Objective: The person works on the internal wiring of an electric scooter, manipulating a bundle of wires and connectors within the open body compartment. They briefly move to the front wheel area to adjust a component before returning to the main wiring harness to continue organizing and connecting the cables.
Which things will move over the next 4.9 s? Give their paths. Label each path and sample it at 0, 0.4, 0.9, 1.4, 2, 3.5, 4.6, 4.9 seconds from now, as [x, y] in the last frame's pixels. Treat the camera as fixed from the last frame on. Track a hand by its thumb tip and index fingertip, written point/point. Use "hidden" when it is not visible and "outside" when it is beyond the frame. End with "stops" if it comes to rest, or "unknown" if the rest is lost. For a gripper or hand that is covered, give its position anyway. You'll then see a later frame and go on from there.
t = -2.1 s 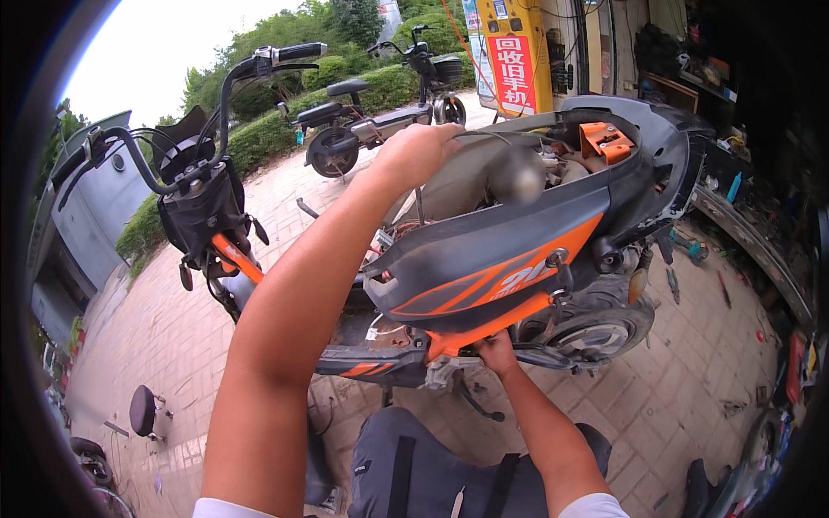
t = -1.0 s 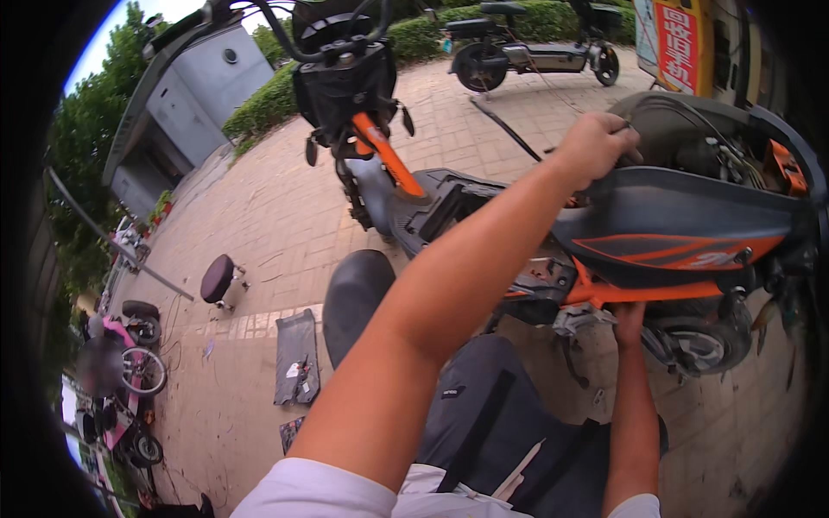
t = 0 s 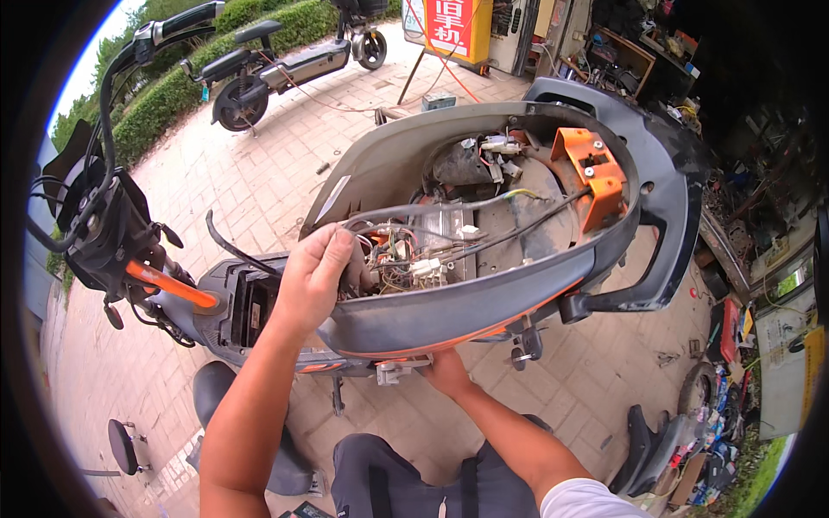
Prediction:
gray motor cable with ring terminals: [421, 208] [424, 273] [398, 216] [370, 209] [386, 264] [374, 251] [377, 232] [391, 226]
multicolored wire bundle with white connectors: [395, 259] [395, 259] [395, 259] [395, 259] [360, 293] [357, 299] [359, 279] [359, 279]
left hand: [346, 230]/[352, 266] [353, 265]/[352, 292] [351, 229]/[354, 268] [354, 264]/[352, 252] [406, 352]/[405, 339] [424, 323]/[410, 316] [462, 340]/[446, 354] [392, 335]/[378, 335]
right hand: [419, 356]/[418, 341] [599, 474]/[562, 450] [473, 219]/[478, 223] [437, 232]/[451, 249] [436, 254]/[461, 274] [423, 265]/[432, 265] [428, 230]/[441, 218] [457, 220]/[491, 216]

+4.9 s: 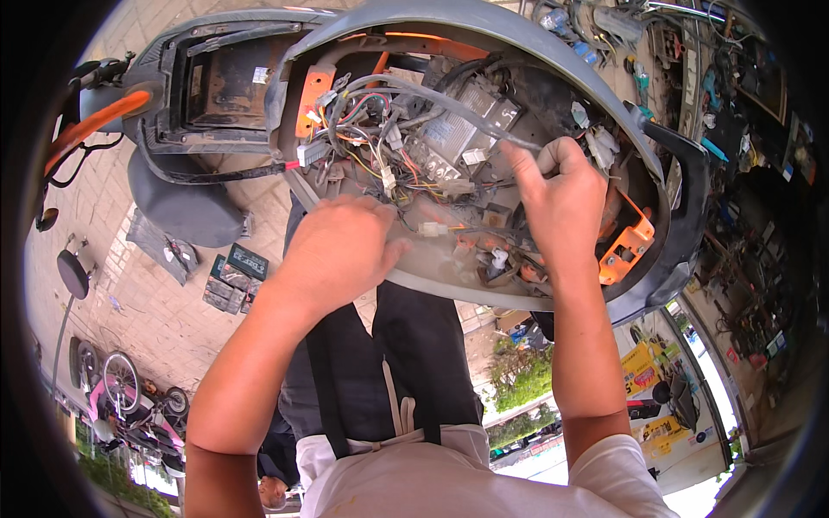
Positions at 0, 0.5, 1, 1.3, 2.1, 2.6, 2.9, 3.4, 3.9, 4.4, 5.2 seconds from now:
gray motor cable with ring terminals: [438, 98] [445, 118] [441, 129] [437, 167] [379, 286] [396, 286] [396, 286] [396, 286] [396, 286] [396, 301] [397, 197]
multicolored wire bundle with white connectors: [372, 142] [376, 139] [372, 142] [383, 153] [378, 156] [377, 169] [385, 175] [361, 162] [357, 166] [373, 156] [373, 156]
left hand: [396, 245]/[379, 225] [389, 174]/[370, 124] [377, 167]/[367, 170] [353, 134]/[345, 104] [452, 125]/[447, 72] [406, 151]/[429, 118] [376, 175]/[415, 107] [392, 246]/[412, 208] [378, 244]/[384, 215] [360, 286]/[345, 263] [345, 187]/[343, 164]
right hand: [512, 154]/[542, 178] [445, 212]/[466, 194] [465, 282]/[468, 252] [520, 219]/[527, 197] [408, 349]/[427, 331] [490, 152]/[506, 137] [463, 197]/[470, 175] [461, 241]/[465, 218] [457, 240]/[464, 213] [456, 229]/[467, 206] [490, 250]/[489, 223]

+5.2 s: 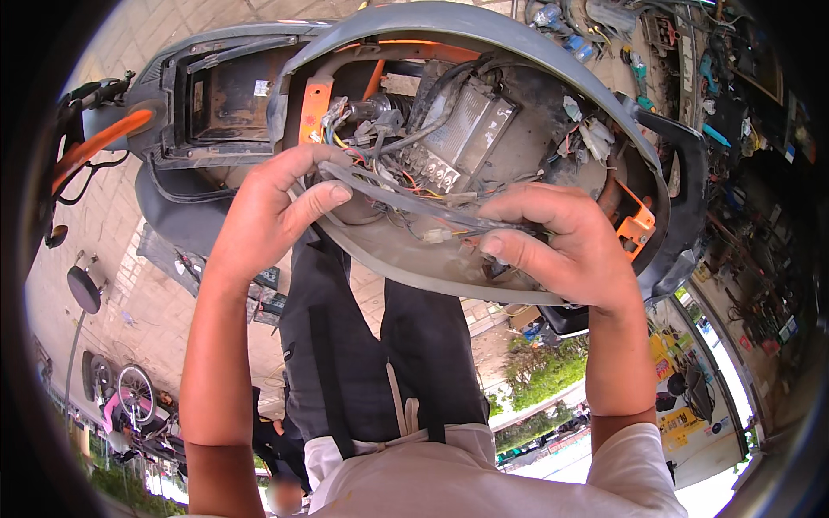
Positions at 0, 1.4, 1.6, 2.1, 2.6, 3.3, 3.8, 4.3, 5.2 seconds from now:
gray motor cable with ring terminals: [395, 201] [395, 273] [395, 273] [395, 273] [395, 273] [395, 273] [395, 273] [395, 273] [422, 244]
multicolored wire bundle with white connectors: [369, 158] [408, 160] [401, 161] [379, 136] [379, 123] [389, 107] [387, 113] [396, 96] [395, 113]
left hand: [346, 194]/[343, 172] [406, 123]/[399, 104] [402, 121]/[404, 98] [387, 200]/[365, 158] [385, 174]/[379, 159] [406, 132]/[364, 132] [412, 169]/[403, 166] [424, 137]/[393, 146] [364, 196]/[356, 195]
right hand: [488, 246]/[486, 220] [477, 266]/[496, 254] [434, 254]/[440, 225] [447, 256]/[454, 232] [450, 220]/[448, 188] [441, 195]/[440, 171] [456, 207]/[449, 179] [444, 197]/[455, 179] [509, 292]/[502, 280]

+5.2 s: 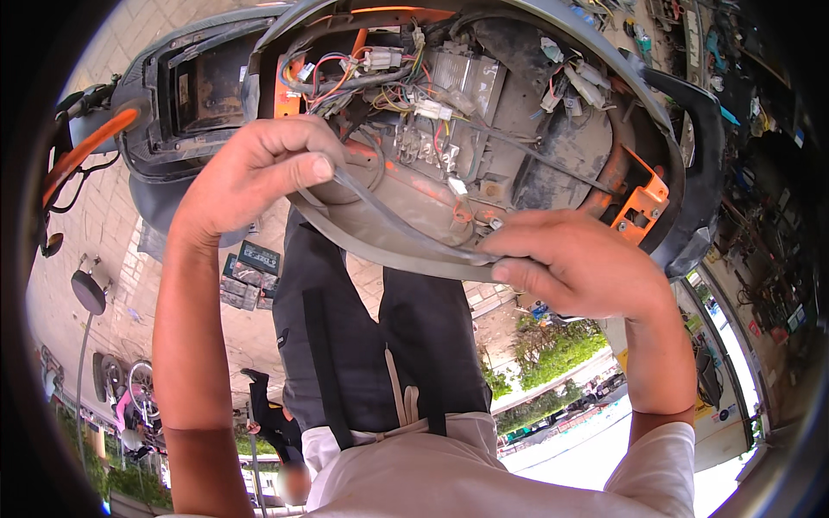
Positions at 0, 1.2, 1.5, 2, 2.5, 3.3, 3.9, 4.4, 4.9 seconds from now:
gray motor cable with ring terminals: [395, 220] [398, 166] [399, 189] [402, 177] [404, 175] [403, 178] [412, 177] [450, 149] [465, 137]
left hand: [334, 171]/[330, 171] [436, 189]/[430, 218] [414, 204]/[419, 221] [415, 200]/[439, 170] [411, 198]/[420, 146] [415, 204]/[428, 167] [432, 204]/[447, 187] [438, 200]/[429, 155] [473, 211]/[455, 154]
right hand: [503, 272]/[495, 259] [463, 276]/[473, 246] [508, 207]/[529, 210] [467, 186]/[482, 177] [464, 133]/[464, 134] [469, 135]/[468, 127] [458, 64]/[464, 61] [455, 33]/[430, 18] [465, 48]/[450, 36]

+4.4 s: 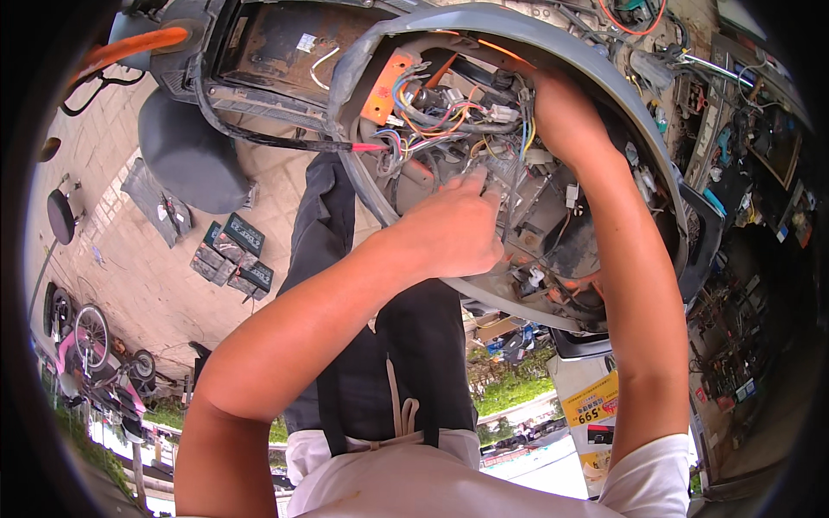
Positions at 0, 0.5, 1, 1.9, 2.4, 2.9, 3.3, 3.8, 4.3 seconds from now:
gray motor cable with ring terminals: [513, 194] [526, 187] [518, 206] [511, 216] [504, 233] stops
multicolored wire bundle with white connectors: [447, 119] [447, 119] [447, 119] [447, 119] [470, 128] [456, 131] [451, 134] [449, 142] [450, 129]
left hand: [488, 235]/[486, 192] [509, 252]/[502, 196] [498, 250]/[500, 194] [482, 233]/[492, 196] [471, 139]/[469, 110] [478, 117]/[466, 107] [486, 124]/[482, 130] [501, 136]/[473, 136] [408, 58]/[440, 55]
right hand: [539, 90]/[520, 66] [545, 108]/[534, 91] [541, 129]/[528, 104] [532, 138]/[536, 130] [513, 177]/[524, 156] [516, 180]/[531, 152] [516, 182]/[532, 153] [515, 190]/[531, 162] [508, 152]/[509, 131]

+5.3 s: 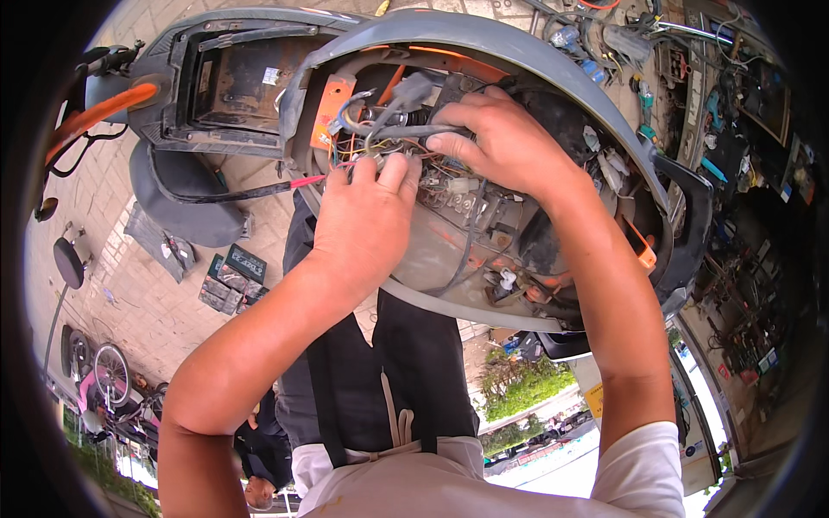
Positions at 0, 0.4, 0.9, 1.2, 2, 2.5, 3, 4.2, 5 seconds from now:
gray motor cable with ring terminals: [471, 231] [471, 231] [471, 231] [471, 231] [471, 231] [520, 252] [496, 259] stops
multicolored wire bundle with white connectors: [382, 155] [419, 158] [386, 154] [390, 141] [401, 136] [414, 150] [386, 136] [398, 149] [389, 147]
gray cable with thick yellow, green and blue leads: [414, 131] [422, 113] [492, 199] [542, 229] [540, 253] [581, 225] [597, 206] [451, 135] [473, 157]
left hand: [394, 209]/[407, 157] [400, 164]/[397, 141] [413, 168]/[426, 138] [455, 195]/[464, 162] [468, 179]/[440, 167] [520, 254]/[523, 239] [453, 177]/[481, 134] [466, 205]/[468, 196] [463, 200]/[466, 190]
right hand: [443, 143]/[446, 129] [456, 131]/[459, 119] [502, 223]/[516, 191] [534, 257]/[546, 234] [540, 269]/[545, 252] [576, 240]/[579, 220] [595, 220]/[590, 210] [460, 157]/[467, 146] [533, 199]/[510, 187]

